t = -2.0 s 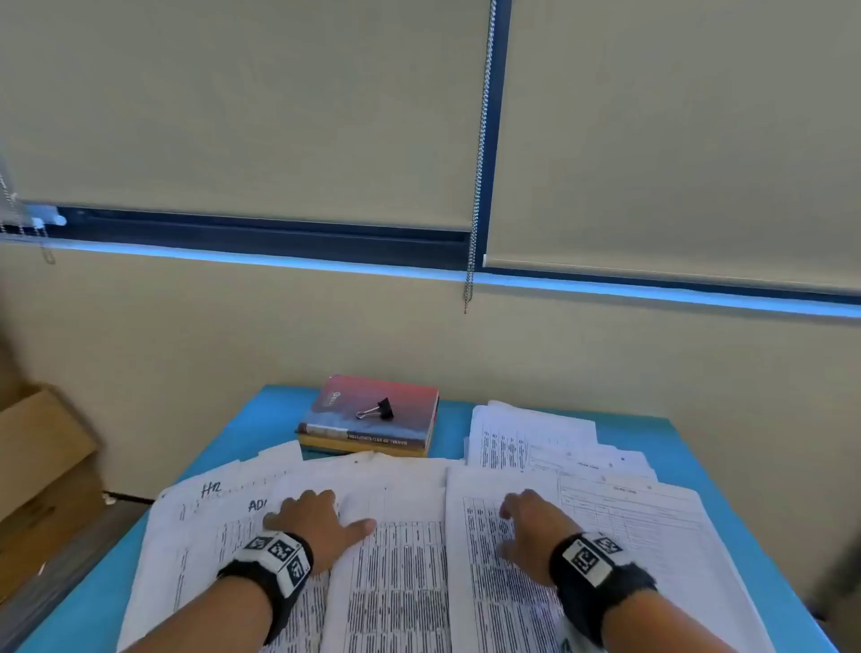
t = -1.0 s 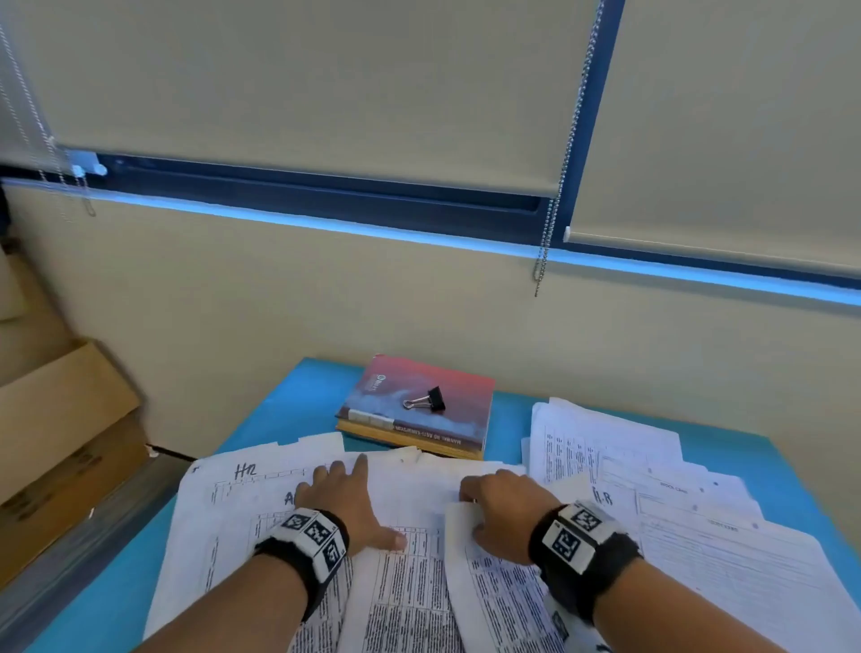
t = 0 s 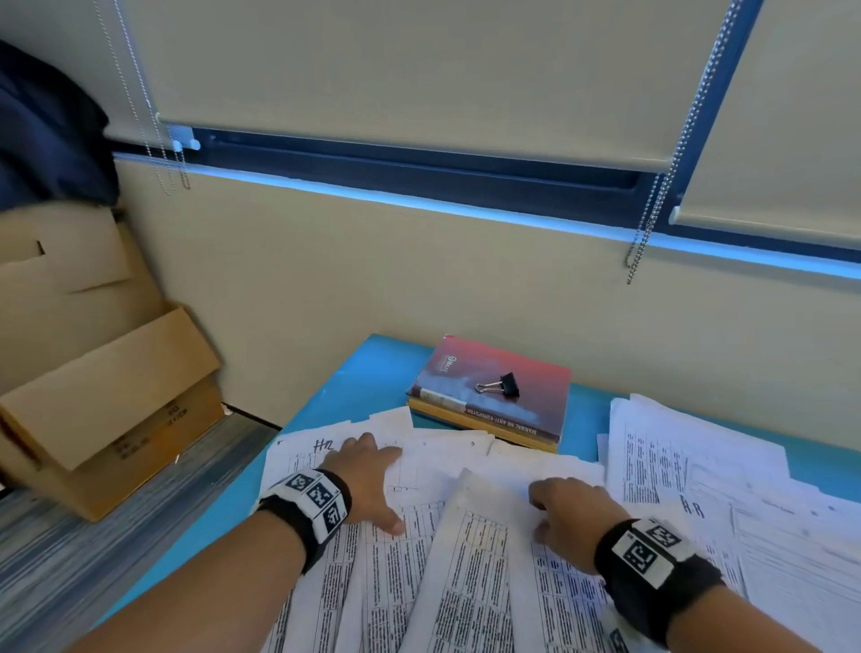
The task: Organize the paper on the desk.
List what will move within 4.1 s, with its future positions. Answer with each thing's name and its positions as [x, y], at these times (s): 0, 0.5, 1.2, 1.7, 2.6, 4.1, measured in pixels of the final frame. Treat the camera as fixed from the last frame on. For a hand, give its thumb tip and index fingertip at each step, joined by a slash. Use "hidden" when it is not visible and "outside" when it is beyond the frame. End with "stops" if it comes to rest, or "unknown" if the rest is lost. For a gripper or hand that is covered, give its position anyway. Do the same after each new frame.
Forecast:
stack of printed papers: [464, 572] [468, 577] [457, 568] [496, 530] [472, 483] [481, 471]
left hand: [406, 530]/[398, 448] [397, 508]/[402, 445] [404, 442]/[407, 457] [437, 367]/[442, 370] [403, 444]/[394, 416] [396, 448]/[403, 431]
right hand: [537, 518]/[536, 519] [539, 531]/[538, 527] [528, 503]/[521, 495] [547, 406]/[550, 404] [543, 306]/[591, 268] [569, 481]/[560, 452]

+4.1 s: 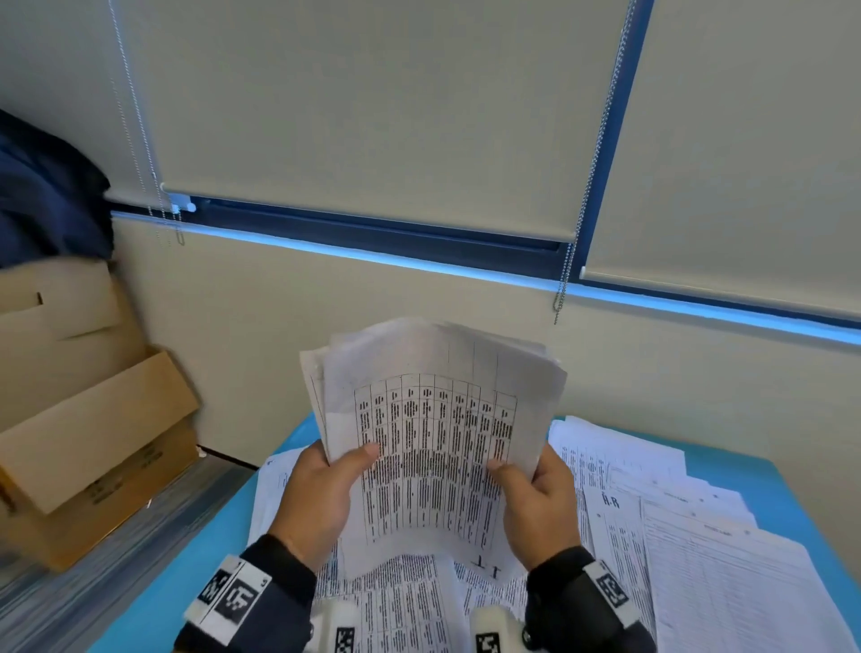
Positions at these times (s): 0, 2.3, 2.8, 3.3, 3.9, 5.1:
stack of printed papers: [433, 455] hidden [386, 534] [384, 533] [432, 505] [464, 473]
bunch of ruled form sheets: [733, 592] [671, 612] [692, 615] [683, 610] [667, 567] [485, 474]
right hand: [493, 461]/[487, 442] [623, 529]/[633, 499] [692, 507]/[695, 506] [690, 504]/[685, 500] [661, 456]/[668, 462] [610, 449]/[630, 427]

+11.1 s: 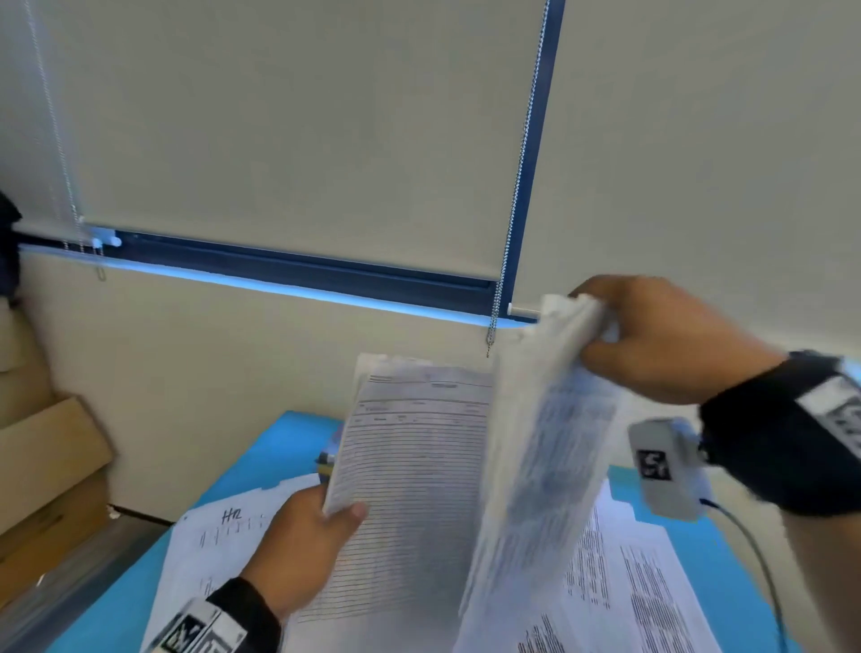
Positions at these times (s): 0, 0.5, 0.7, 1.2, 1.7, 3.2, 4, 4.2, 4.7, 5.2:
stack of printed papers: [404, 505] [414, 524] [430, 518] [395, 506] [386, 513] [371, 553] [388, 531] [391, 534] [403, 455] [373, 510]
bunch of printed table sheets: [545, 471] [447, 516] [436, 518] hidden hidden hidden hidden hidden hidden hidden
left hand: [362, 499]/[373, 497] [389, 500]/[397, 501] [377, 516]/[380, 523] [334, 517]/[341, 506] [345, 513]/[337, 477] [269, 551]/[283, 524] [394, 522]/[403, 440] [402, 493]/[411, 469] [338, 431]/[352, 416] [334, 517]/[338, 496]
right hand: [585, 353]/[560, 330] [483, 391]/[485, 396] [474, 396]/[475, 378] [457, 503]/[454, 484] [450, 467]/[446, 470] [494, 566]/[467, 526] [490, 534]/[474, 517] [490, 528]/[472, 514] [464, 457]/[460, 433] [435, 512]/[427, 482]

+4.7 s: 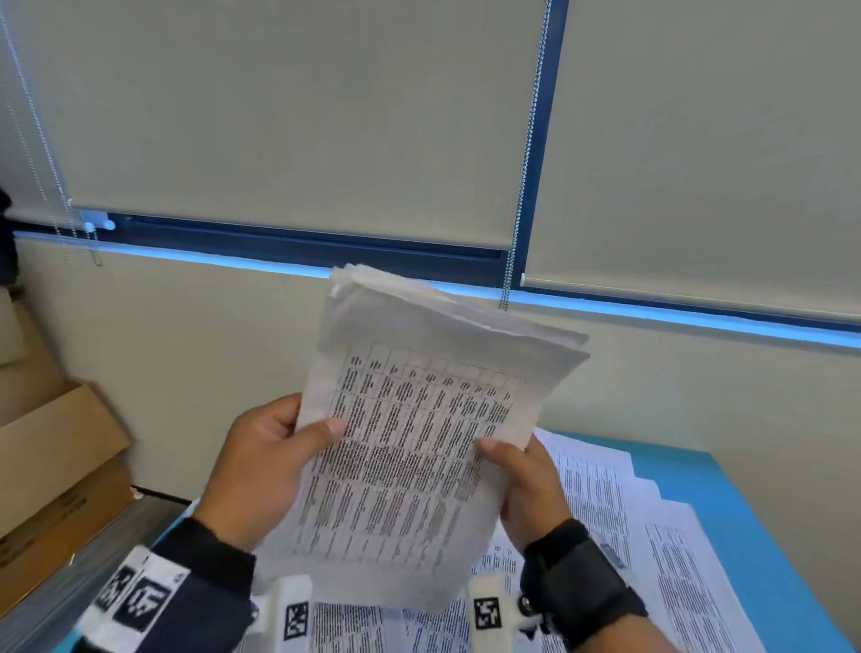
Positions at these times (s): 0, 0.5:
stack of printed papers: [410, 444] [381, 502]
left hand: [338, 421]/[352, 405] [340, 510]/[344, 488]
right hand: [478, 444]/[472, 417] [447, 503]/[438, 470]

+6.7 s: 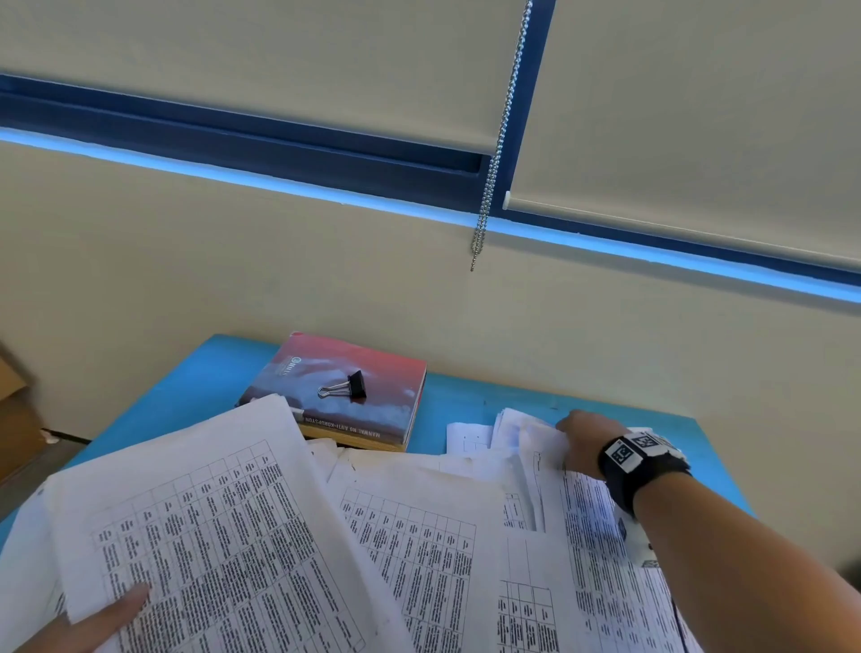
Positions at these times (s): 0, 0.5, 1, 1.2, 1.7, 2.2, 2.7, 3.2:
stack of printed papers: hidden hidden [239, 543] [249, 531] [249, 494] [251, 474] [346, 516] [312, 476]
bunch of printed sheets marked Admin: hidden hidden [705, 342] [673, 302] [494, 499] [457, 564] [394, 517] [324, 465]

